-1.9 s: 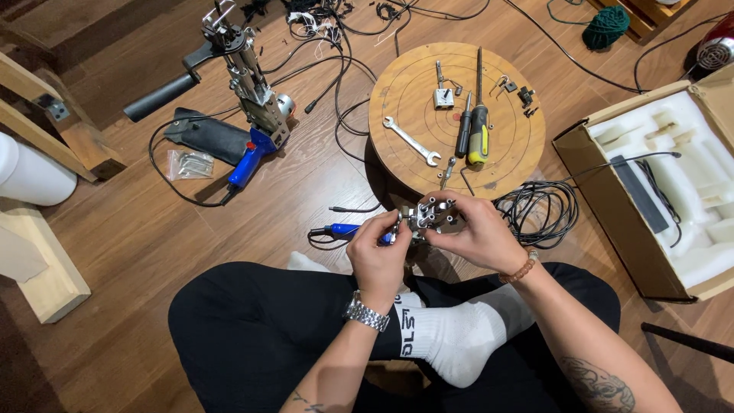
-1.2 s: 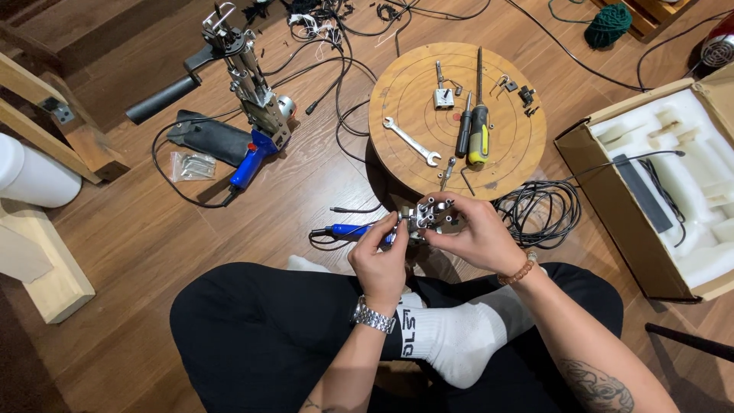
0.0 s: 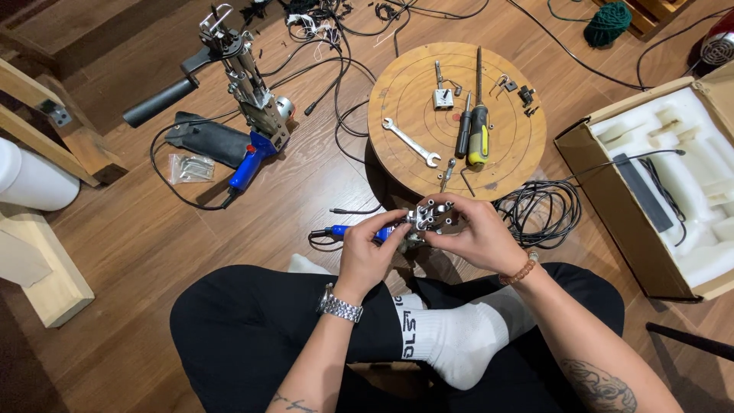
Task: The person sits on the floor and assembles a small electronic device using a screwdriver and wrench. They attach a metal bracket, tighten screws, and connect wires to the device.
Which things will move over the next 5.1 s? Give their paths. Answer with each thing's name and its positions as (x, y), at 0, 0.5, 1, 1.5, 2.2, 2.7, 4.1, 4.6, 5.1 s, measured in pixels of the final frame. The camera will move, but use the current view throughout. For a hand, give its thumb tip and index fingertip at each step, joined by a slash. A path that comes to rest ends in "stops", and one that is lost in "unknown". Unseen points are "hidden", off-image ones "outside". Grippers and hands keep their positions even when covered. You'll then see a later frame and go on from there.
yellow and black screwdriver: (478, 124) (478, 124) (478, 124) (478, 124) (478, 124) (478, 124) (501, 128) (497, 132) (494, 133)
left hand: (409, 228)/(407, 213) (405, 227)/(407, 212) (409, 228)/(403, 212) (405, 232)/(404, 209) (388, 224)/(392, 203) (383, 213)/(385, 198) (390, 216)/(391, 207) (389, 216)/(390, 207) (385, 207)/(387, 198)
right hand: (424, 235)/(421, 200) (423, 235)/(419, 201) (423, 235)/(421, 200) (423, 242)/(423, 194) (504, 150)/(501, 138) (499, 132)/(499, 125) (502, 161)/(504, 169) (492, 163)/(506, 179) (460, 96)/(458, 89)

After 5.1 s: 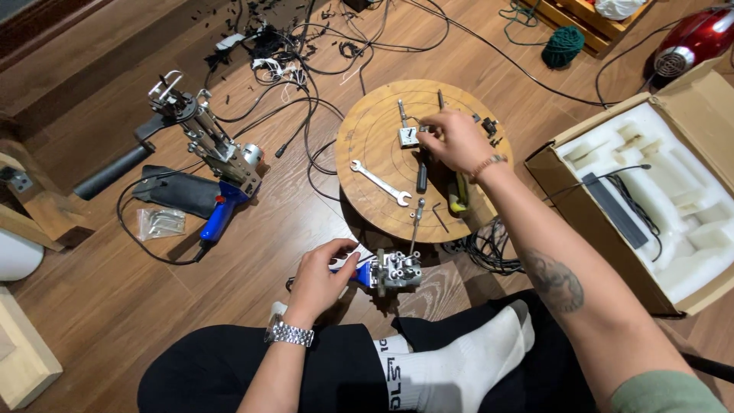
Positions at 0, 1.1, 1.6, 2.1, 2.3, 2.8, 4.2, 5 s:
yellow and black screwdriver: (456, 188) (456, 188) (456, 188) (456, 188) (456, 188) (455, 170) (459, 176) (458, 178)
square metal block with rod: (408, 137) (396, 151) (396, 151) (396, 151) (396, 151) (396, 151) (400, 141) (388, 152)
left hand: (355, 257)/(356, 245) (353, 249)/(352, 239) (358, 253)/(357, 244) (359, 251)/(357, 243) (358, 251)/(357, 242) (357, 253)/(358, 244) (402, 157)/(402, 137) (389, 167)/(388, 148)
right hand: (422, 135)/(420, 129) (419, 134)/(411, 127) (485, 171)/(487, 162) (476, 171)/(481, 161) (498, 142)/(502, 134) (462, 165)/(469, 157) (464, 188)/(471, 181) (463, 194)/(468, 188)

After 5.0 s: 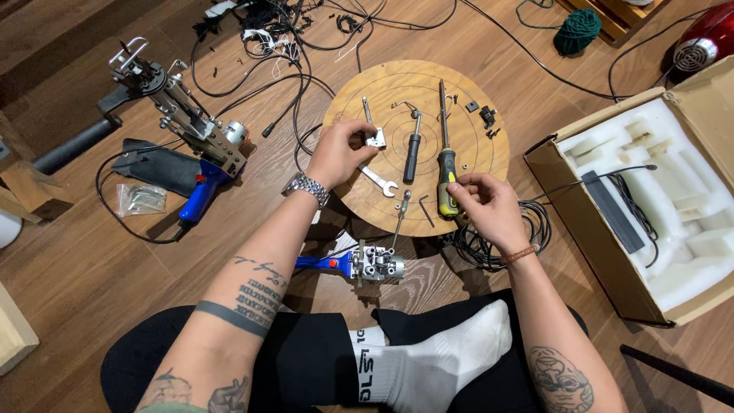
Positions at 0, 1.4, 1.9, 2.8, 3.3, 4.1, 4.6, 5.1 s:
left hand: (376, 153)/(376, 133) (331, 276)/(332, 259) (340, 270)/(341, 252) (339, 268)/(342, 251) (338, 268)/(341, 254) (337, 271)/(334, 239) (327, 258)/(334, 237) (338, 272)/(333, 236)
right hand: (451, 187)/(458, 181) (427, 224)/(430, 212) (389, 253)/(385, 241) stops

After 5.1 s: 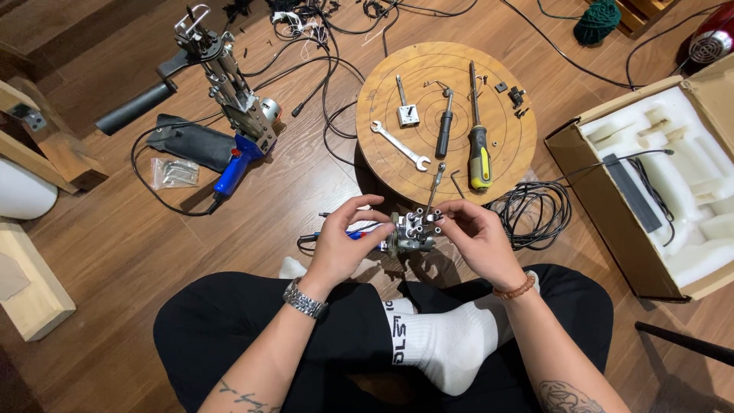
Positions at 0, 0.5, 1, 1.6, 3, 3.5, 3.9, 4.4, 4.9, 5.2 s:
tufting gun mechanism with blue handle: (408, 232) (407, 238) (407, 239) (405, 239) (403, 236) (397, 242) (405, 240) stops
silver open-end wrench: (400, 146) (400, 146) (400, 146) (400, 146) (417, 137) (508, 228) (394, 292) (406, 279) stops
left hand: (390, 232)/(385, 199) (385, 232)/(380, 204) (388, 230)/(380, 202) (388, 232)/(380, 200) (390, 232)/(386, 198) (381, 251)/(384, 199) (405, 271)/(406, 217) (399, 261)/(406, 218) stops
right hand: (438, 217)/(433, 207) (442, 222)/(437, 214) (441, 226)/(437, 216) (438, 214)/(434, 204) (425, 159)/(430, 154) (488, 258)/(484, 248) (405, 296)/(393, 322) (409, 275)/(399, 293) stops

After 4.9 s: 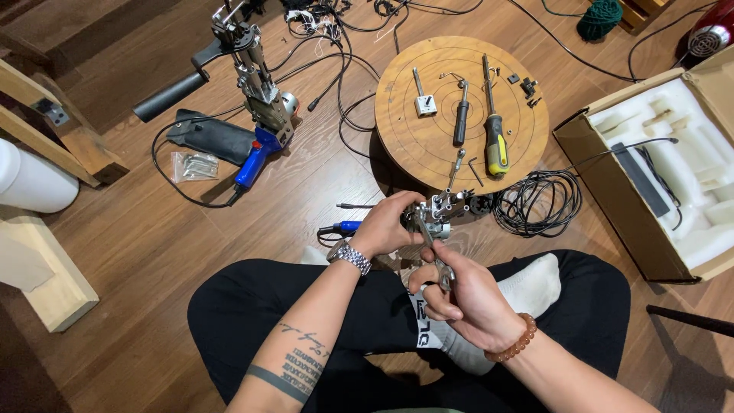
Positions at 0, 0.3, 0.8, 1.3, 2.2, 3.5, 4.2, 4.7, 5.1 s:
silver open-end wrench: (434, 249) (435, 251) (437, 249) (439, 239) (435, 247) (428, 264) (437, 244) (431, 244) (436, 241)
right hand: (436, 243)/(427, 261) (438, 244)/(425, 263) (437, 237)/(427, 255) (434, 227)/(428, 238) (434, 240)/(424, 247) (429, 250)/(423, 277) (430, 225)/(426, 248) (427, 231)/(423, 248) (430, 230)/(433, 250)

